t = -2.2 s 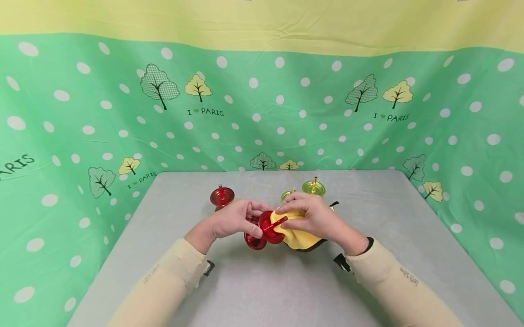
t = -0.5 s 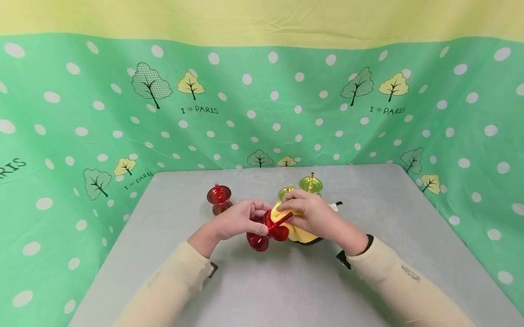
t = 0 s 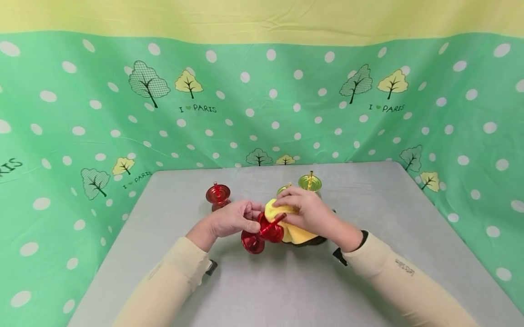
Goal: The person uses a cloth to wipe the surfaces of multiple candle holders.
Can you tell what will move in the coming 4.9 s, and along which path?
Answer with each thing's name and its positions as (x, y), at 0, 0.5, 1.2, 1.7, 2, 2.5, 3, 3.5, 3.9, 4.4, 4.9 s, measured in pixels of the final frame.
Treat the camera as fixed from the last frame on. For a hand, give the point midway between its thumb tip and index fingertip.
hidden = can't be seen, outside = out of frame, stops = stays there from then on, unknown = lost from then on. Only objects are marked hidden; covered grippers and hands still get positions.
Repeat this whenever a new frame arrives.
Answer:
red metallic candle holder: (264, 233) (259, 201) (265, 199) (264, 198) (263, 200) (259, 199) (264, 196) (265, 195) (268, 192) (265, 197) (260, 192)
yellow cloth with black backing: (295, 225) (289, 218) (286, 219) (286, 219) (284, 221) (281, 222) (285, 216) stops
left hand: (267, 223) (257, 188) (262, 184) (259, 184) (257, 184) (253, 184) (257, 182) (259, 182) (253, 178) (259, 186) (256, 182)
right hand: (273, 214) (281, 196) (276, 199) (273, 200) (274, 197) (270, 198) (271, 194) (272, 195) (279, 188) (275, 191) (270, 192)

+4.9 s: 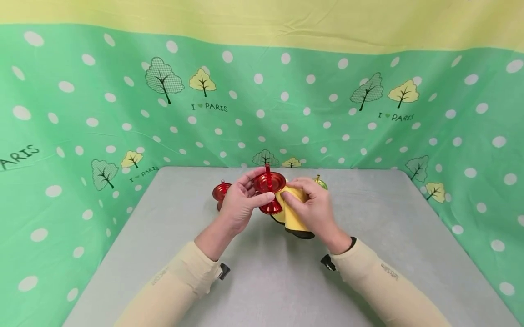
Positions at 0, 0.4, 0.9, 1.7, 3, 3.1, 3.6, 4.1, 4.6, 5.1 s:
red metallic candle holder: (270, 192) (268, 190) (268, 192) (265, 186) (262, 195) (261, 194) (264, 198) (264, 199) (261, 206) (263, 214)
yellow cloth with black backing: (295, 213) (293, 215) (288, 221) (288, 208) (286, 213) (286, 216) (288, 225) (291, 227) (290, 231) (288, 238)
left hand: (266, 182) (266, 180) (266, 183) (260, 176) (258, 182) (258, 181) (260, 186) (261, 188) (260, 194) (262, 202)
right hand: (280, 192) (278, 192) (273, 199) (272, 188) (269, 193) (265, 196) (271, 208) (273, 209) (273, 214) (271, 217)

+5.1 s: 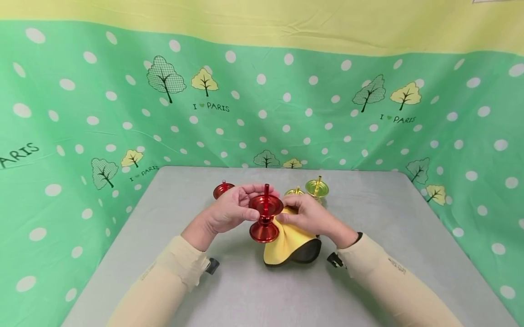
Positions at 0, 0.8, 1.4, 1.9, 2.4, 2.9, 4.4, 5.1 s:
red metallic candle holder: (265, 215) (262, 194) stops
yellow cloth with black backing: (290, 240) (282, 230) (282, 230) (285, 229) (283, 232) (281, 234) (288, 228) (282, 235)
left hand: (265, 203) (262, 184) (262, 183) (260, 183) (260, 185) (257, 184) (264, 191) (262, 184)
right hand: (273, 218) (270, 204) (269, 205) (273, 205) (269, 211) (268, 212) (275, 207) (271, 207)

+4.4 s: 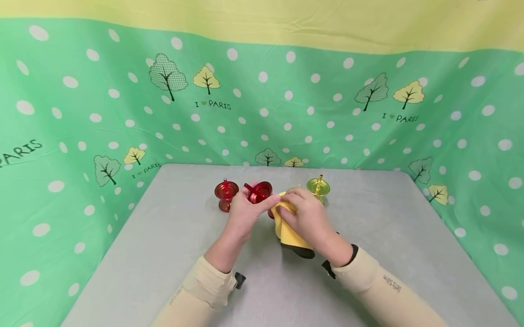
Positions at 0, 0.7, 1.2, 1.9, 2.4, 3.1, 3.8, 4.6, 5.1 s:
red metallic candle holder: (264, 195) (262, 193) (262, 192) (265, 193) (263, 201) (267, 191) (266, 180) stops
yellow cloth with black backing: (289, 226) (283, 233) (286, 221) (287, 231) (304, 226) (336, 237) (331, 245) (325, 240) (324, 242)
left hand: (265, 190) (263, 183) (257, 181) (260, 186) (260, 190) (267, 186) (264, 174) (244, 165) (219, 190)
right hand: (276, 205) (272, 206) (276, 199) (268, 215) (297, 201) (331, 210) (320, 220) (314, 214) (312, 216)

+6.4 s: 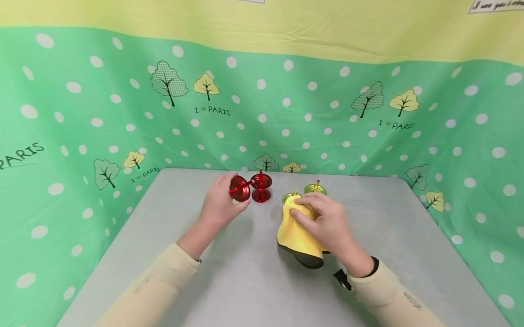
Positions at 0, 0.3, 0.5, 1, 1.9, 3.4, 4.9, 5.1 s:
red metallic candle holder: (237, 190) (255, 195) hidden hidden (259, 203) (263, 212) (267, 204) (272, 208)
yellow cloth with black backing: (300, 233) (287, 226) (286, 221) (289, 221) (310, 222) (301, 227) (291, 239) (292, 240)
left hand: (239, 188) (256, 192) (264, 192) (269, 196) (260, 198) (261, 206) (268, 206) (269, 210)
right hand: (291, 209) (276, 204) (268, 203) (270, 201) (301, 200) (296, 204) (278, 216) (278, 218)

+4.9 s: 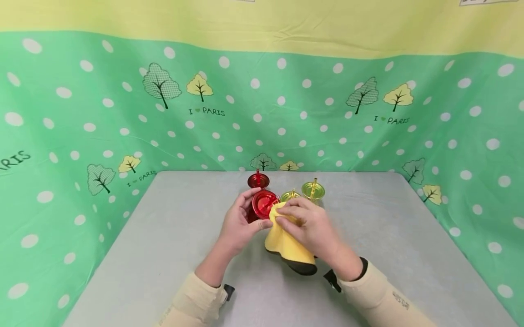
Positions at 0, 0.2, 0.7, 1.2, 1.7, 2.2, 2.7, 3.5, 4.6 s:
red metallic candle holder: (261, 205) (264, 209) (272, 225) (262, 202) (265, 203) (267, 207) (271, 220) (266, 213) (276, 220)
yellow cloth with black backing: (289, 239) (290, 239) (297, 232) (287, 232) (287, 235) (292, 233) (304, 234) (294, 228) (304, 239)
left hand: (265, 206) (266, 210) (273, 221) (265, 202) (266, 203) (272, 207) (277, 220) (269, 211) (277, 219)
right hand: (275, 216) (275, 218) (276, 213) (274, 210) (277, 206) (278, 207) (280, 214) (278, 209) (286, 212)

